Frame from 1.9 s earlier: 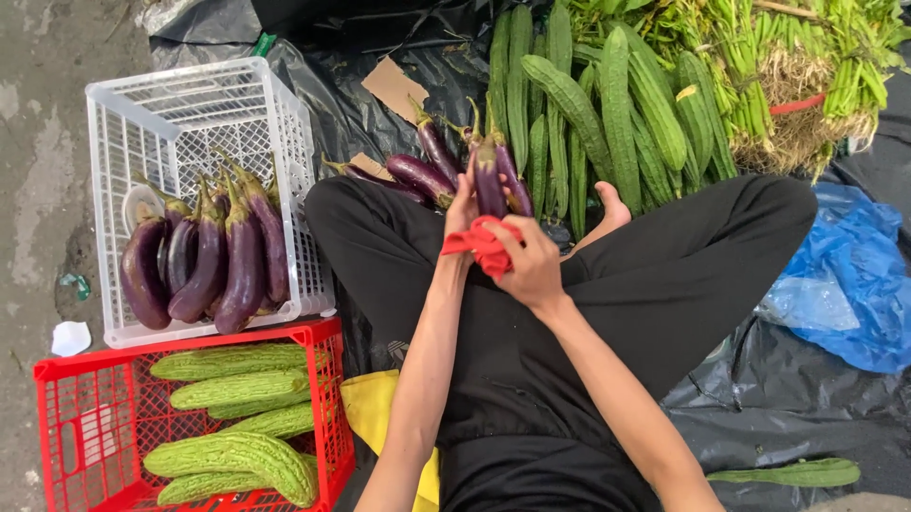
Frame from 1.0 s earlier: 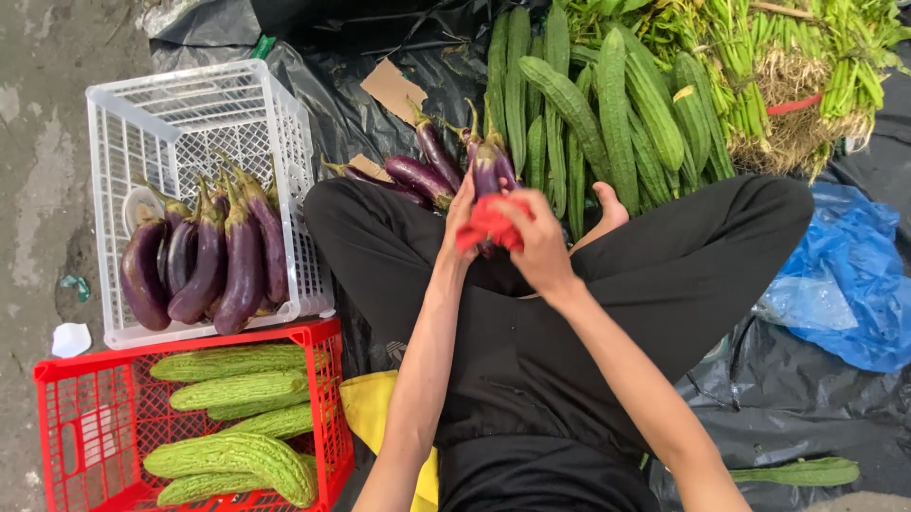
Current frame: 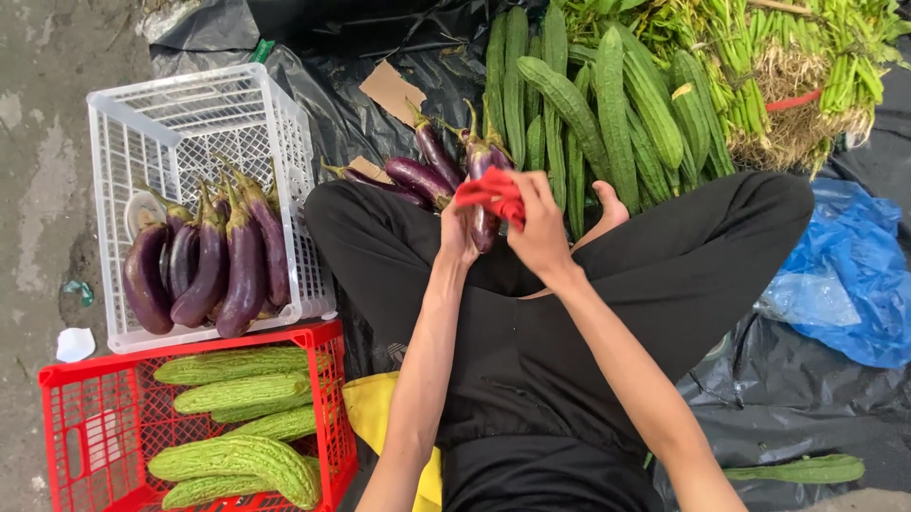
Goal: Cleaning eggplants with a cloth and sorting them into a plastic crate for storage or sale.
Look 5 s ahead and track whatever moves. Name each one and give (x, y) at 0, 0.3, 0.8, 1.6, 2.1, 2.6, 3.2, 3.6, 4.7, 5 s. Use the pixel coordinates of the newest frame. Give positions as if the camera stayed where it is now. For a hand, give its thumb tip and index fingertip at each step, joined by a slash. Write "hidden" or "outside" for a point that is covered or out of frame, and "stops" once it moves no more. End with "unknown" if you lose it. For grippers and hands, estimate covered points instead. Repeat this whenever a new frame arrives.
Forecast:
red cloth: (494, 195) (505, 160) (469, 251) (484, 229) (532, 245) (527, 238) (520, 227) stops
purple eggplant: (483, 202) (483, 200) (482, 188) (484, 186) (482, 192) (513, 213) (306, 195) (179, 239) (179, 256) (179, 256)
left hand: (469, 191)/(474, 172) (465, 180)/(485, 181) (464, 185)/(470, 147) (418, 194)/(469, 155) (492, 188)/(462, 155) (533, 216)/(529, 183) (428, 184)/(420, 166) (380, 174)/(389, 173) (492, 194)/(503, 207) (501, 205)/(502, 219)
right hand: (519, 218)/(500, 173) (527, 184)/(514, 138) (495, 271)/(472, 225) (507, 252)/(488, 211) (559, 260)/(521, 234) (514, 199)/(516, 183) (286, 187)/(298, 154) (146, 222)/(178, 216) (532, 174)/(533, 156) (512, 209)/(539, 183)

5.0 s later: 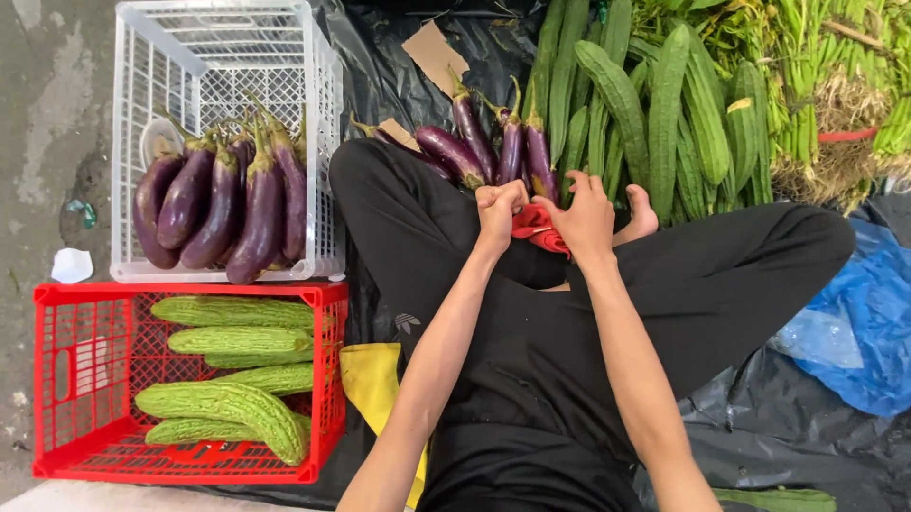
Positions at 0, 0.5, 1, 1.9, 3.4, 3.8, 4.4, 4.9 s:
red cloth: (537, 226) (537, 226) (537, 226) (568, 208) (552, 220) (535, 220) (513, 235) (528, 231)
purple eggplant: (539, 164) (545, 163) (639, 203) (523, 184) (561, 200) (531, 181) (521, 182) (532, 186)
left hand: (528, 196)/(527, 211) (488, 164)/(490, 163) (498, 163)/(526, 166) (492, 156)/(545, 176) (530, 177)/(559, 195) (481, 171)/(528, 163) (479, 165)/(527, 156) (514, 171)/(533, 156)
right hand: (537, 201)/(568, 178) (557, 189)/(558, 185) (692, 172)/(647, 169) (556, 207)/(569, 200) (535, 213)/(564, 181) (522, 214)/(570, 173) (511, 234)/(514, 222) (532, 221)/(536, 205)

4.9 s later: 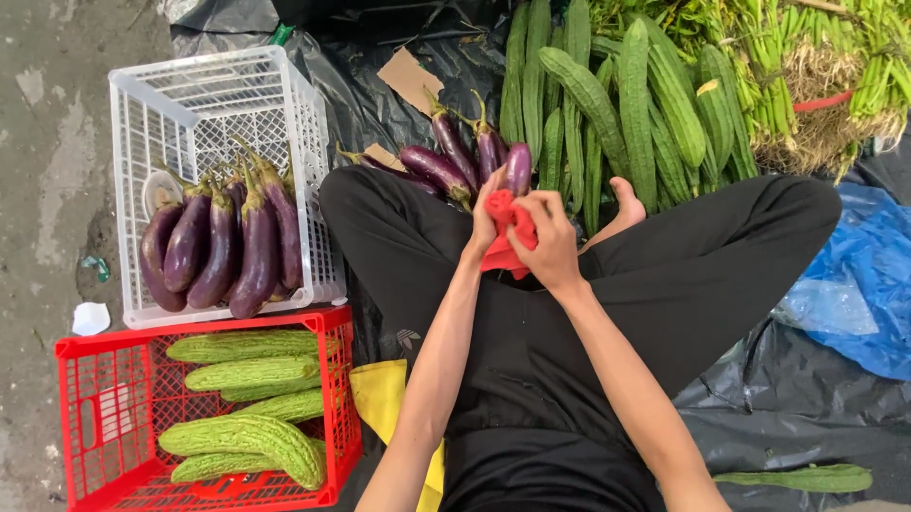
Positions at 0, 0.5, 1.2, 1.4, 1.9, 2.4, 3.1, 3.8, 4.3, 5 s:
red cloth: (507, 230) (523, 214) (508, 233) (512, 208) (517, 161) (538, 201) (589, 139) (556, 185) (545, 205) (546, 195)
purple eggplant: (514, 188) (517, 187) (503, 187) (518, 191) (510, 212) (516, 230) (556, 165) (545, 177) (572, 171) (557, 140)
left hand: (495, 175)/(513, 159) (497, 170)/(519, 157) (453, 179)/(493, 164) (474, 176)/(526, 180) (493, 173)/(526, 187) (517, 184)/(540, 210) (532, 190)/(538, 206) (511, 190)/(508, 223) (532, 201)/(531, 220) (530, 198)/(531, 219)
right hand: (513, 221)/(515, 205) (529, 201)/(525, 181) (492, 231)/(499, 211) (508, 200)/(514, 184) (522, 130)/(522, 127) (510, 191)/(512, 183) (589, 106)/(591, 106) (533, 184)/(541, 143) (521, 191)/(525, 183) (508, 232)/(560, 151)

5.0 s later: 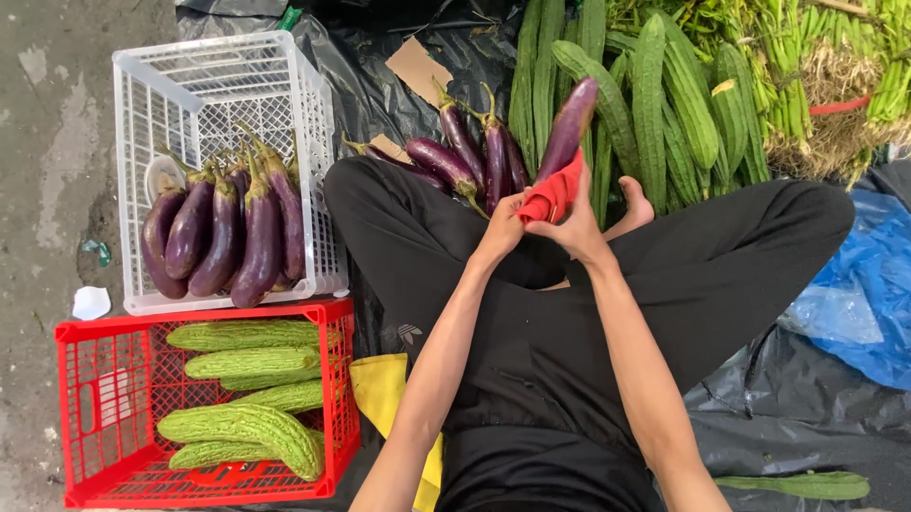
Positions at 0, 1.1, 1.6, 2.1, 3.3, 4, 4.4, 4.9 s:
red cloth: (552, 193) (584, 192) (586, 195) (579, 187) (577, 192) (589, 185) (583, 189) (578, 190)
purple eggplant: (565, 138) (605, 158) (602, 150) (605, 153) (592, 149) (597, 157) stops
left hand: (536, 196)/(536, 217) (553, 212)/(555, 213) (555, 213)/(551, 234) (548, 202)/(537, 223) (553, 204)/(533, 239) (549, 200)/(533, 226) (551, 204)/(545, 216) (533, 191)/(523, 228)
right hand: (513, 231)/(568, 149) (549, 194)/(591, 166) (549, 201)/(563, 170) (557, 187)/(575, 167) (559, 180)/(567, 188) (552, 180)/(584, 177) (549, 180)/(577, 185) (537, 180)/(568, 172)

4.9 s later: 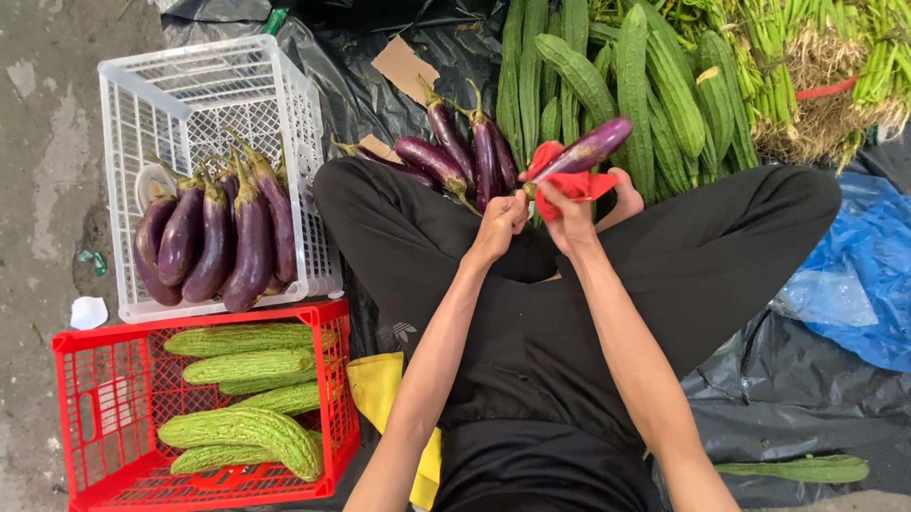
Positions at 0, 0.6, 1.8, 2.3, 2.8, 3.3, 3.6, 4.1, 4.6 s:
red cloth: (568, 185) (560, 192) (549, 184) (587, 180) (637, 174) (629, 178) (627, 179) (554, 205) (551, 210)
purple eggplant: (582, 154) (585, 162) (565, 154) (585, 168) (581, 178) (557, 189) (552, 191) (506, 200) (503, 210)
left hand: (524, 187)/(516, 224) (519, 185)/(529, 227) (479, 172)/(506, 214) (504, 177)/(524, 224) (529, 184)/(508, 224) (482, 172)/(475, 215) (481, 173)/(472, 215) (467, 162)/(467, 198) (510, 166)/(508, 158)
right hand: (526, 176)/(557, 167) (512, 199)/(554, 165) (507, 194)/(533, 188) (589, 162)/(585, 154) (667, 155)/(649, 152) (619, 151)/(629, 171) (615, 150)/(632, 173) (524, 214)/(522, 177) (522, 215)/(517, 177)

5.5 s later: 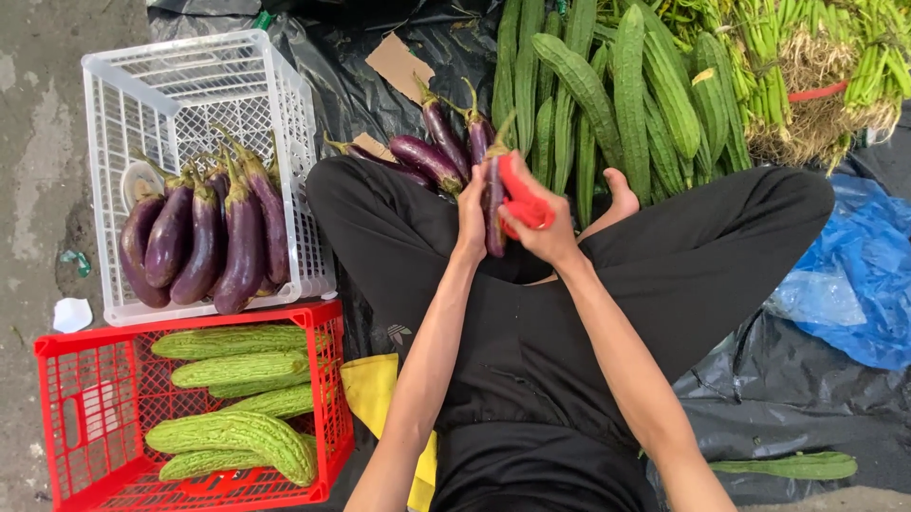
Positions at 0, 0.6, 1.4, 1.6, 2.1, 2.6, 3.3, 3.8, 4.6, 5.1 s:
red cloth: (524, 196) (503, 194) (484, 229) (492, 231) (548, 197) (546, 187) (552, 215) (553, 195) (518, 188) (580, 180)
purple eggplant: (495, 205) (493, 203) (480, 192) (483, 193) (489, 198) (493, 201) (497, 202) (506, 195) (490, 204) (500, 204)
left hand: (478, 165)/(494, 158) (489, 169)/(487, 150) (469, 177)/(467, 151) (467, 177)/(462, 150) (490, 173)/(480, 149) (513, 187)/(488, 154) (517, 189)/(491, 154) (494, 171)/(502, 159) (504, 182)/(486, 154) (482, 171)/(496, 158)
right hand: (496, 209)/(510, 161) (490, 206)/(513, 146) (454, 291)/(468, 199) (500, 231)/(473, 204) (560, 181)/(570, 167) (549, 196)/(556, 179) (553, 208)/(581, 160) (602, 177)/(600, 164) (526, 211)/(537, 162) (570, 187)/(601, 159)

